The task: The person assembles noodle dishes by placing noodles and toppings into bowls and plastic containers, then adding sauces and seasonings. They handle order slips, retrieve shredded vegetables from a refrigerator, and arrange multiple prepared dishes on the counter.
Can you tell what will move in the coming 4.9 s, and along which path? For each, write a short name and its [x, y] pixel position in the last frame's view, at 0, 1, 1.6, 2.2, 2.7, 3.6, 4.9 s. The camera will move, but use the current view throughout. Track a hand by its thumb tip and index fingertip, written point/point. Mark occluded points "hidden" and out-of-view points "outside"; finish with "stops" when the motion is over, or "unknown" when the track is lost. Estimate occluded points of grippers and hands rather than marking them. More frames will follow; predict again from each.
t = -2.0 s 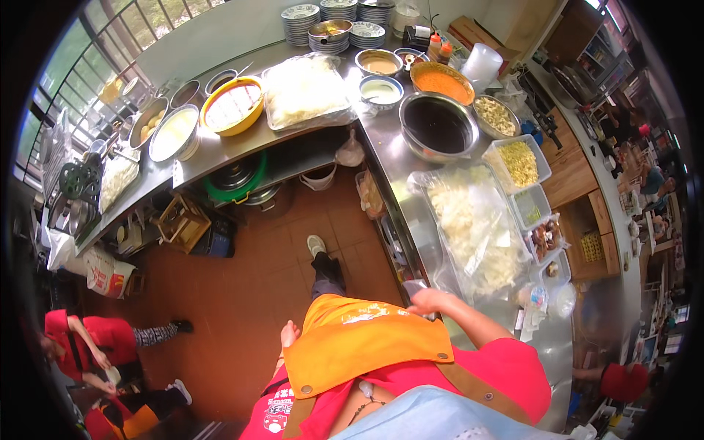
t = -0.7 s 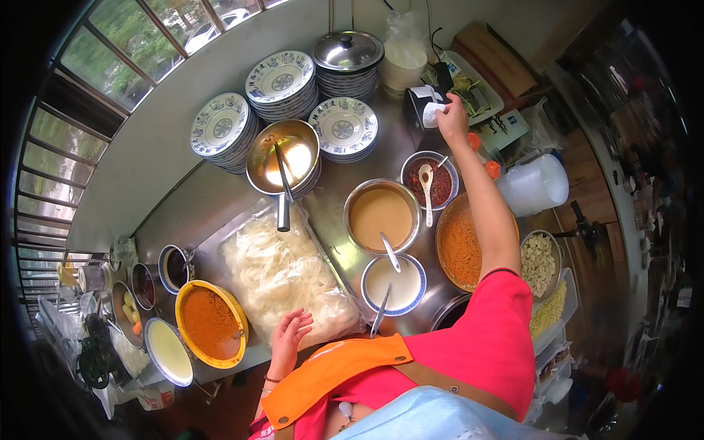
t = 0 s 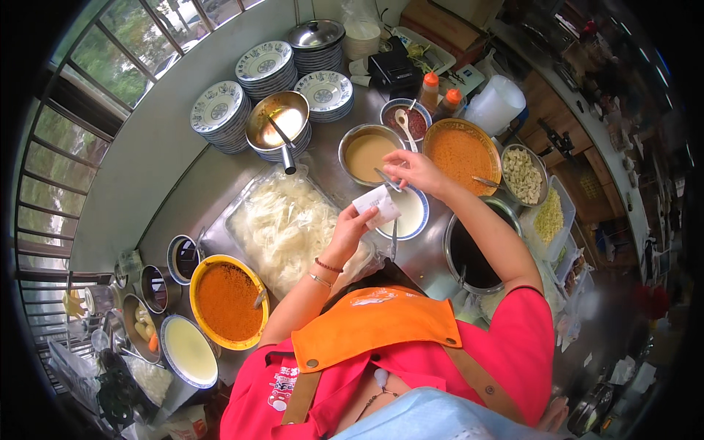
single white order slip: [375, 206] [319, 271] [420, 247] [540, 404] [590, 421] [599, 400] [536, 368]
long strip of order slips: hidden hidden [453, 199] [525, 401] [571, 434] [580, 381] [549, 361]
left hand: [375, 207]/[377, 199] [317, 276]/[317, 271] [388, 226]/[410, 226] [546, 386]/[543, 378] [599, 416]/[593, 416] [600, 391]/[599, 381] [527, 363]/[528, 358]
right hand: [385, 169]/[384, 161] [364, 74]/[364, 75] [463, 223]/[465, 215] [541, 411]/[547, 407] [537, 399]/[541, 379] [563, 373]/[561, 364] [552, 363]/[555, 360]

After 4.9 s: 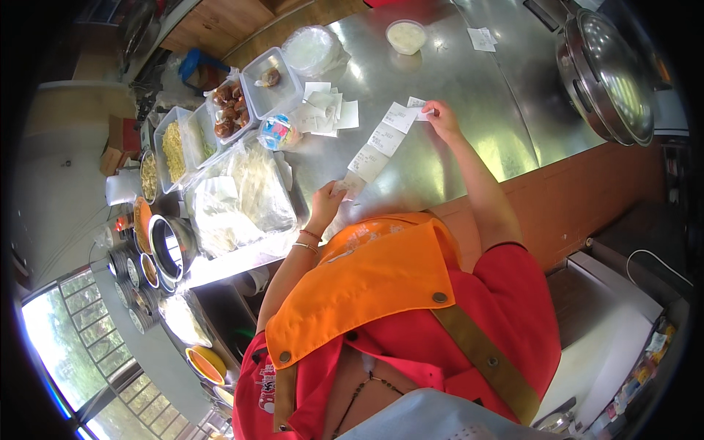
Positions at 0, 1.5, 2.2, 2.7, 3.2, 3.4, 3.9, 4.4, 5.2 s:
plastic-lined takeaway bowl: [311, 49] [311, 49] [311, 49] [311, 49] [311, 49] [311, 49] [311, 49] [311, 49] [326, 32]
left hand: [344, 193]/[342, 185] [341, 194]/[339, 184] [339, 196]/[334, 183] [304, 219]/[302, 217] [259, 238]/[252, 235] [250, 233]/[249, 232] [261, 230]/[261, 228] [306, 235]/[307, 232] [251, 210]/[231, 192]
right hand: [428, 115]/[423, 110] [385, 194]/[379, 188] [399, 158]/[403, 136] [346, 214]/[351, 212] [271, 224]/[274, 228] [254, 244]/[253, 244] [258, 190]/[253, 198] [297, 149]/[276, 143] [347, 46]/[350, 39]

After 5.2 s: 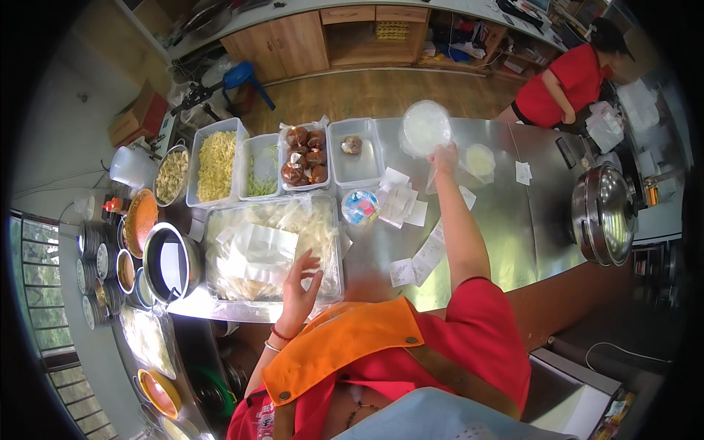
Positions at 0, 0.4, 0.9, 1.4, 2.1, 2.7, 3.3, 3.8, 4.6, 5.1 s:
plastic-lined takeaway bowl: [426, 126] [309, 263] [239, 276] [222, 252] [214, 214] [206, 222] [205, 218] [207, 213] [217, 269] [261, 311]
handful of yellow bean sprouts: hidden hidden hidden [243, 154] [198, 191] [221, 219] [218, 217] [216, 212] hidden hidden
handful of gluten cubes: hidden hidden hidden hidden hidden [193, 173] [199, 173] [183, 165] [222, 267] [264, 310]
left hand: [321, 271]/[307, 245] [300, 271]/[299, 257] [239, 294]/[231, 282] [222, 264]/[221, 254] [214, 226]/[214, 218] [220, 234]/[214, 223] [216, 229]/[211, 219] [213, 224]/[209, 216] [211, 284]/[213, 277] [243, 314]/[249, 306]
right hand: [437, 147]/[439, 141] [330, 244]/[327, 229] [236, 157]/[231, 151] [240, 161]/[238, 154] [197, 196]/[199, 184] [197, 182]/[192, 171] [199, 180]/[197, 174] [178, 172]/[180, 164] [313, 283]/[319, 264] [338, 259]/[340, 253]

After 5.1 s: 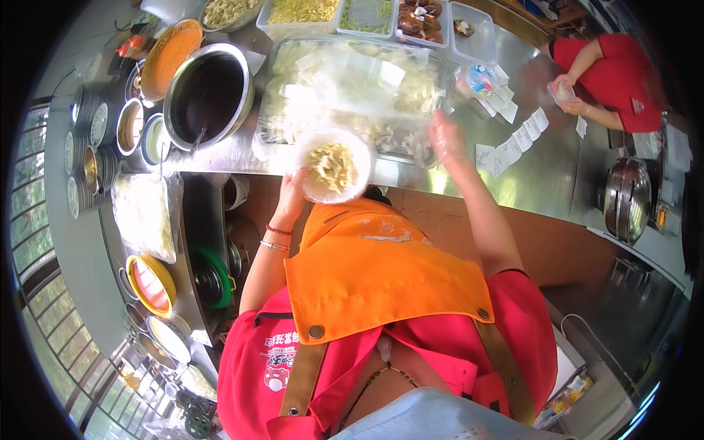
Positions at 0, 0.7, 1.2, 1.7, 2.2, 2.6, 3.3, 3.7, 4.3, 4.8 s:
plastic-lined takeaway bowl: [332, 165] [341, 155] [343, 177] [231, 227] [180, 262] [166, 253] [155, 232] [155, 228] [149, 223] [136, 220]
handful of gluten cubes: [331, 166] [344, 156] [343, 178] [233, 229] [182, 263] [167, 254] [156, 233] [156, 228] [150, 223] [137, 221]
clear plastic cover sheet: [352, 90] [355, 76] stops
handful of white noodles: hidden hidden hidden hidden hidden hidden [147, 169] [137, 174] [127, 177] [97, 187]
left hand: [304, 168]/[309, 160] [324, 157]/[328, 142] [313, 188]/[326, 175] [223, 251]/[227, 228] [183, 281]/[180, 266] [168, 271]/[169, 260] [156, 250]/[159, 240] [158, 245]/[160, 235] [154, 238]/[155, 230] [140, 233]/[141, 227]
right hand: [432, 125]/[433, 120] [421, 152]/[435, 140] [366, 167]/[362, 160] [220, 182]/[220, 166] [155, 172]/[160, 160] [138, 183]/[140, 178] [147, 173]/[147, 168] [134, 176]/[131, 171] [126, 171]/[121, 170] [94, 182]/[90, 182]

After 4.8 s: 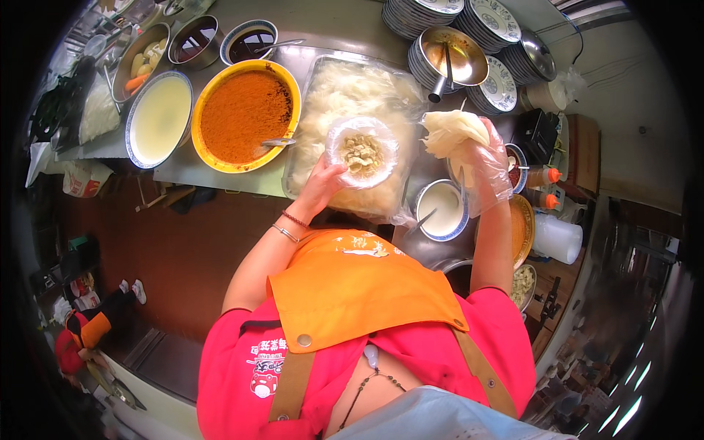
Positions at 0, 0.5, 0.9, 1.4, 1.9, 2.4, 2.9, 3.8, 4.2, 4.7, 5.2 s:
plastic-lined takeaway bowl: [362, 152] [392, 184] [405, 262] [423, 341] [431, 366] [432, 369] [428, 365] [427, 366] [405, 384] [369, 424] [362, 429]
handful of white noodles: [452, 132] [392, 182] [397, 256] [418, 336] [425, 363] [427, 366] [423, 361] [426, 359] [394, 392] [363, 419] [361, 424]
handful of shredded cucumber: hidden hidden hidden hidden hidden [452, 347] [458, 329] [447, 372] [416, 415] [372, 426] [361, 433]
left hand: [345, 165]/[347, 146] [372, 189]/[387, 171] [381, 257]/[400, 245] [403, 324]/[415, 312] [414, 352]/[419, 338] [418, 355]/[421, 342] [415, 351]/[418, 337] [423, 357]/[423, 351] [402, 372]/[405, 368] [370, 416]/[372, 410] [369, 398]/[371, 402]
right hand: [465, 137]/[466, 119] [401, 208]/[418, 172] [395, 274]/[426, 253] [470, 369]/[475, 368] [469, 345]/[472, 343] [453, 343]/[452, 345] [450, 327]/[456, 322] [432, 362]/[443, 357] [405, 401]/[419, 405] [359, 423]/[357, 422] [349, 430]/[348, 428]

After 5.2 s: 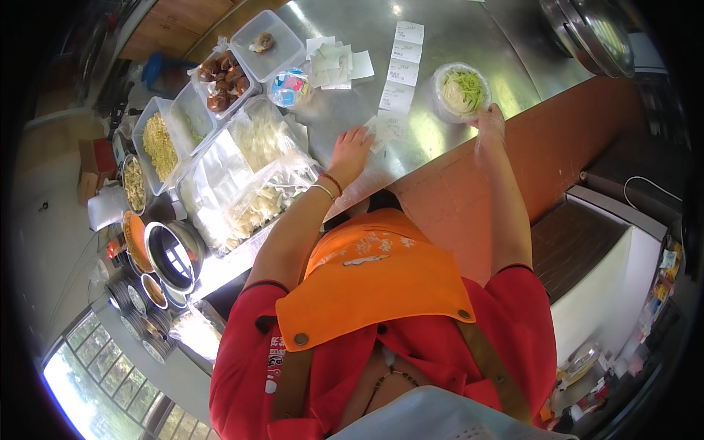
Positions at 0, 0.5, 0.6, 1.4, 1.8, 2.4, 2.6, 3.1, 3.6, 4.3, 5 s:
single white order slip: [375, 133] [365, 164] [361, 171] hidden hidden hidden hidden hidden hidden hidden hidden
blue-and-white patterned bowl: [137, 301] [137, 301] [137, 301] [137, 301] [137, 301] [137, 301] [137, 301] [143, 293] [135, 301] [125, 261] [131, 239]
handful of gluten cubes: hidden hidden hidden hidden hidden hidden hidden hidden [140, 177] [133, 168] [146, 230]
left hand: [363, 150]/[371, 137] [353, 177]/[356, 170] [348, 183]/[351, 176] [310, 209]/[311, 196] [244, 282]/[242, 276] [161, 308]/[163, 305] [148, 296]/[153, 297] [153, 295]/[159, 297] [138, 309]/[141, 309] [140, 271]/[138, 262] [149, 251]/[146, 237]
right hand: [480, 108]/[479, 108] [397, 160]/[389, 152] [396, 156]/[387, 148] [389, 134]/[376, 124] [255, 169]/[248, 165] [169, 251]/[169, 247] [169, 253]/[169, 249] [153, 218]/[148, 212] [145, 180]/[138, 176] [131, 173]/[131, 170] [152, 154]/[150, 146]

